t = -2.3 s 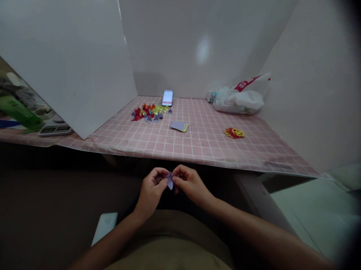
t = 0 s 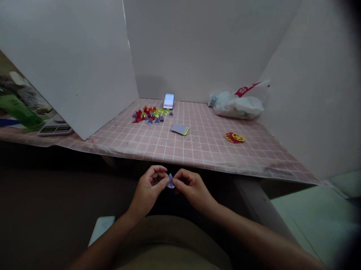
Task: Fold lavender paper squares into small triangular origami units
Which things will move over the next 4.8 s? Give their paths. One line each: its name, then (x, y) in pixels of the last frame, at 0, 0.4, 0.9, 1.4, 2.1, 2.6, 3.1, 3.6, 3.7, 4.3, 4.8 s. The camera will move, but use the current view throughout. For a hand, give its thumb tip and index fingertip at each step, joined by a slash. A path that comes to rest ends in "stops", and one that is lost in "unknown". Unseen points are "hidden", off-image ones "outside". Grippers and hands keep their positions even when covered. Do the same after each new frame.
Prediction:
left hand: (169, 178)/(167, 173) (170, 177)/(170, 181) (171, 179)/(171, 182) (169, 180)/(170, 180) (171, 183)/(169, 181) (168, 183)/(168, 184) (170, 181)/(164, 179) (171, 181)/(170, 190) stops
right hand: (172, 181)/(176, 186) (172, 181)/(175, 188) (173, 180)/(176, 187) (174, 179)/(176, 186) (171, 182)/(175, 181) (172, 183)/(174, 182) (172, 180)/(175, 179) (175, 173)/(175, 183) (173, 176)/(175, 183) (171, 182)/(176, 187) (171, 181)/(175, 187)

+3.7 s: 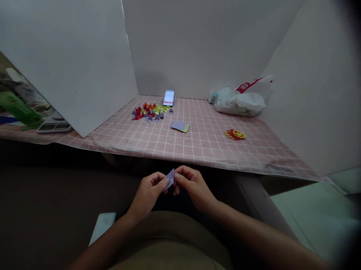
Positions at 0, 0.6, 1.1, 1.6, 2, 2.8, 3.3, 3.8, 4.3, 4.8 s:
left hand: (171, 178)/(170, 187) (170, 177)/(169, 187) (169, 176)/(168, 187) (168, 177)/(167, 186) (167, 177)/(168, 187) (169, 179)/(169, 187) (167, 177)/(168, 183) (170, 180)/(168, 178) stops
right hand: (173, 173)/(175, 180) (171, 179)/(176, 184) (171, 178)/(175, 184) (170, 179)/(175, 185) (170, 180)/(174, 184) (171, 178)/(174, 185) (172, 175)/(173, 180) (171, 179)/(174, 184) stops

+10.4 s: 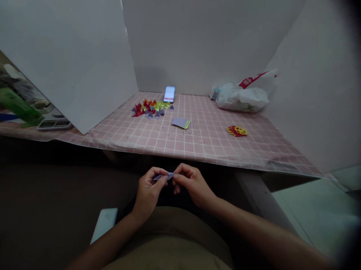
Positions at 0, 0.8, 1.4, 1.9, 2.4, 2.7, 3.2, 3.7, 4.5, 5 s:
partly folded lavender origami paper: (167, 176) (168, 177) (169, 179) (170, 182) (170, 177) (170, 177) (167, 178) (168, 185) (170, 182) (167, 179)
left hand: (168, 175)/(167, 176) (168, 177)/(167, 178) (168, 173)/(169, 177) (171, 175)/(169, 183) (168, 175)/(163, 185) (161, 171)/(162, 178) (166, 174)/(164, 183) (169, 178)/(168, 182) (167, 178)/(166, 174) (164, 177)/(163, 173)
right hand: (172, 177)/(177, 180) (172, 174)/(174, 179) (172, 173)/(175, 180) (170, 175)/(175, 182) (172, 172)/(178, 179) (173, 172)/(179, 179) (170, 176)/(174, 179) (171, 183)/(173, 184) (172, 179)/(173, 178) (173, 183)/(169, 179)

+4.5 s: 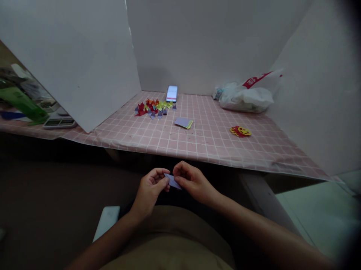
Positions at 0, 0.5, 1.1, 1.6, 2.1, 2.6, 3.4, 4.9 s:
right hand: (175, 179)/(175, 177) (176, 182)/(172, 178) (173, 180)/(170, 175) (172, 180)/(168, 180) (175, 179)/(172, 184) (174, 181)/(172, 180) (174, 181)/(171, 182) (172, 176)/(174, 183)

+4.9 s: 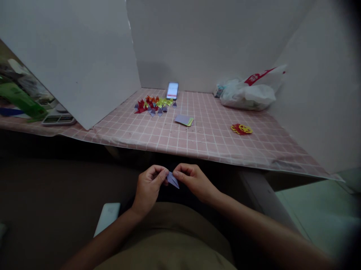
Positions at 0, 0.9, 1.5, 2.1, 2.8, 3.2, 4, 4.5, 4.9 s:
partly folded lavender origami paper: (172, 179) (170, 171) (170, 174) (169, 176) stops
right hand: (172, 173)/(174, 180) (174, 169)/(176, 172) (173, 172)/(176, 173) (171, 174)/(174, 175) (171, 174)/(173, 176) stops

